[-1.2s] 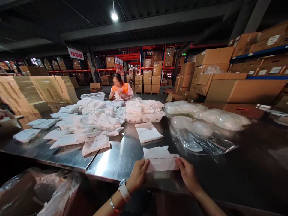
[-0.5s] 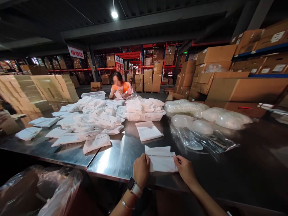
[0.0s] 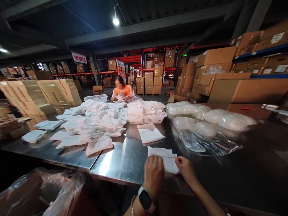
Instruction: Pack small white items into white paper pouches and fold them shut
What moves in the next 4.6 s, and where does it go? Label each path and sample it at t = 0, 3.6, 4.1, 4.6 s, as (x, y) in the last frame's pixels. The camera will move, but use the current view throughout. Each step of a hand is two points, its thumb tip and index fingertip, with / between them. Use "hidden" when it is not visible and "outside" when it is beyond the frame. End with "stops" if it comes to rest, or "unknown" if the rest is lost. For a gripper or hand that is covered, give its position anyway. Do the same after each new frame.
white paper pouch: (164, 160) (121, 121) stops
white paper pouch: (150, 133) (152, 132) (157, 134) (166, 146)
left hand: (160, 161)/(160, 158) (149, 139)/(149, 142) (153, 139)/(157, 141) (159, 153)/(162, 153)
right hand: (175, 157)/(177, 164) (227, 169)/(221, 165) unknown

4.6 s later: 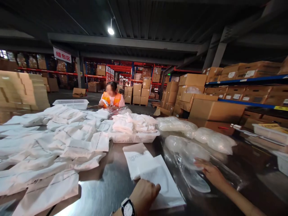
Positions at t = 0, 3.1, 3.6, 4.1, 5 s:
white paper pouch: (160, 182) (172, 188) (176, 195) (179, 196) outside
right hand: (201, 171)/(194, 172) (164, 205)/(158, 206) unknown

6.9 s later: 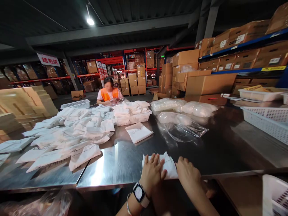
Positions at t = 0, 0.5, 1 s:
white paper pouch: (164, 166) (156, 163) (148, 151)
left hand: (166, 170)/(165, 160) (150, 162)/(148, 151) (138, 149)/(146, 144)
right hand: (178, 161)/(177, 161) (161, 161)/(161, 152) (172, 151)/(156, 154)

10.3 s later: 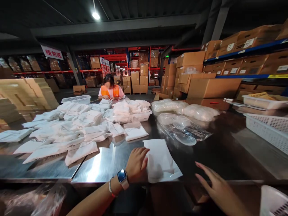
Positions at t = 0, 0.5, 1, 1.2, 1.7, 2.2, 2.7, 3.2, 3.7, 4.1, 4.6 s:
white paper pouch: (161, 160) (165, 158) (165, 159) (164, 162) (160, 170) (152, 154) (145, 183) (143, 177) (146, 171) (145, 172) (144, 173)
left hand: (147, 158)/(151, 149) (150, 154)/(160, 147) (161, 165)/(164, 163) (158, 169)/(164, 163) (139, 165)/(151, 158) (138, 161)/(147, 160) (132, 189)/(140, 185) (125, 180)/(130, 189) (128, 167)/(129, 179) (130, 167)/(129, 173) (127, 167)/(128, 172)
right hand: (190, 171)/(187, 159) (185, 164)/(181, 154) (177, 155)/(169, 154) (177, 165)/(168, 162) (167, 151)/(166, 162) (168, 151)/(163, 155) (161, 186)/(154, 184) (158, 190)/(152, 185) (159, 164)/(162, 177) (158, 163)/(158, 171) (158, 163)/(158, 168)

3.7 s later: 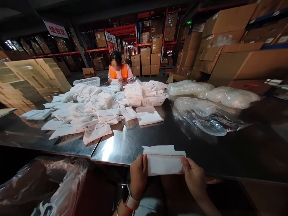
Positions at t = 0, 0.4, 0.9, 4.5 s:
white paper pouch: (149, 116) (149, 116) (149, 116) (165, 126)
left hand: (144, 155)/(145, 165) (146, 154)/(145, 159) (143, 154)/(143, 158) (163, 136)/(162, 139)
right hand: (181, 156)/(182, 168) (179, 154)/(177, 161) (180, 154)/(177, 158) (196, 142)/(188, 137)

